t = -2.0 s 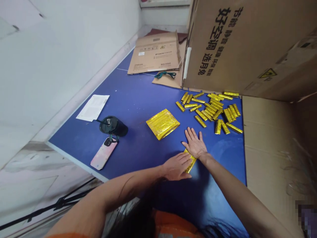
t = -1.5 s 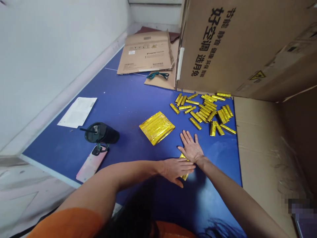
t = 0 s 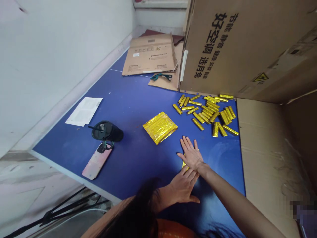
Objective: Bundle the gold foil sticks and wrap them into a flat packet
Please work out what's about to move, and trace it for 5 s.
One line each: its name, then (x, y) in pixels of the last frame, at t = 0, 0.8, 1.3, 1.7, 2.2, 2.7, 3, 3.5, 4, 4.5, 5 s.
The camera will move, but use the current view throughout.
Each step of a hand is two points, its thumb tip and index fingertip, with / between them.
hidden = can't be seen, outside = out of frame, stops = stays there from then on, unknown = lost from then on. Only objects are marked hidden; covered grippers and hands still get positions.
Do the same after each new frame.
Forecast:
left hand: (204, 204)/(200, 172) (194, 190)/(197, 167) (193, 204)/(197, 177) (196, 211)/(197, 180) (196, 210)/(196, 180) (195, 210)/(196, 180) (195, 211)/(196, 181) (193, 196)/(196, 180) (185, 172)/(190, 172) (186, 174)/(190, 175) (185, 171)/(189, 170)
right hand: (179, 153)/(181, 140) (181, 142)/(184, 131) unknown

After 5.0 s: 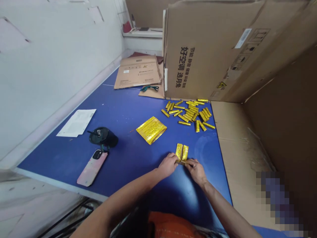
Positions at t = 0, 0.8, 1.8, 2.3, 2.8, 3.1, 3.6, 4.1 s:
left hand: (176, 164)/(179, 163) (177, 161)/(178, 162) (176, 159)/(176, 159) (174, 159)/(175, 157) (175, 159)/(175, 157) (176, 158)/(175, 157) (176, 164)/(179, 162) (179, 170)/(181, 160)

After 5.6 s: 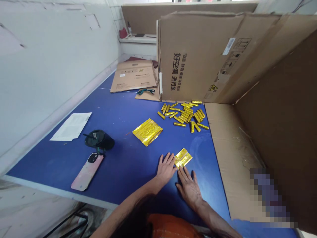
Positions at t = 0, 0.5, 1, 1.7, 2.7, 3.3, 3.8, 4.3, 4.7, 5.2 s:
left hand: (177, 168)/(176, 158) (177, 164)/(176, 159) (179, 165)/(176, 159) (176, 165)/(176, 158) (176, 168)/(177, 158) (180, 174)/(178, 163) (177, 167)/(180, 160) (178, 166)/(180, 161) stops
right hand: (179, 184)/(177, 171) (179, 181)/(178, 168) (189, 166)/(184, 161) (187, 168)/(181, 160) (175, 184)/(175, 169) (187, 170)/(185, 163) (190, 164)/(186, 159) (188, 160)/(187, 159) (189, 163)/(188, 161) (189, 161)/(187, 159)

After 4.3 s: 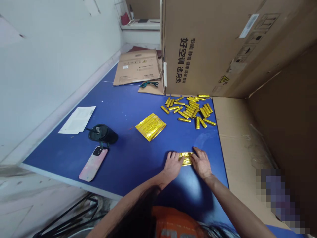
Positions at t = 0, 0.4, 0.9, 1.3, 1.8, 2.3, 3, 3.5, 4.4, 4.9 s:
left hand: (181, 162)/(184, 157) (182, 162)/(184, 158) (182, 161)/(185, 157) (182, 160)/(186, 155) (182, 161)/(186, 156) (183, 161)/(187, 156) (186, 169)/(187, 158) (187, 175)/(187, 159) (181, 173)/(182, 161) (181, 169)/(181, 160)
right hand: (192, 157)/(190, 155) (192, 160)/(191, 158) (193, 157)/(191, 156) (197, 158)/(197, 156) (194, 154)/(194, 160) (195, 157)/(195, 161) (183, 173)/(186, 160) (188, 175)/(189, 166) (189, 154)/(188, 157) (187, 157)/(186, 154)

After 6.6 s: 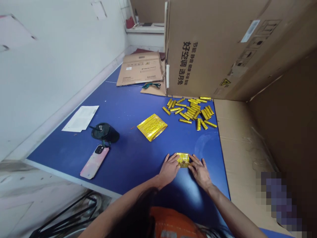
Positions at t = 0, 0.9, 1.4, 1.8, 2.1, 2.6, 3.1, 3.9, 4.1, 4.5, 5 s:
left hand: (179, 166)/(180, 164) (179, 163)/(181, 161) (178, 163)/(180, 160) (179, 163)/(182, 159) (179, 165)/(183, 159) (183, 172)/(182, 159) (186, 184)/(185, 167) (185, 184)/(185, 168) (183, 188)/(183, 170) stops
right hand: (190, 166)/(188, 167) (190, 164)/(187, 165) (190, 164)/(187, 163) (190, 162)/(190, 158) (193, 166)/(185, 159) (183, 173)/(185, 160) (189, 164)/(186, 156) (178, 172)/(180, 157) (178, 172)/(181, 157) (183, 171)/(186, 158) (188, 167)/(192, 159)

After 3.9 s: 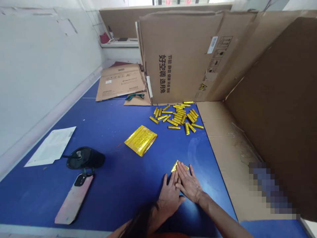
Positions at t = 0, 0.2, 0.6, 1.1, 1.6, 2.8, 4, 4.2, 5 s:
left hand: (186, 197)/(183, 179) (185, 202)/(181, 181) (182, 201)/(180, 181) (183, 201)/(181, 179) (183, 201)/(180, 179) (171, 187)/(175, 177) (181, 193)/(178, 170) stops
right hand: (176, 185)/(175, 167) (176, 185)/(176, 167) (181, 183)/(182, 167) (185, 176)/(188, 166) (185, 167)/(195, 159) (186, 165)/(196, 159) (188, 158)/(199, 154) (187, 159)/(198, 154) (183, 164)/(194, 157)

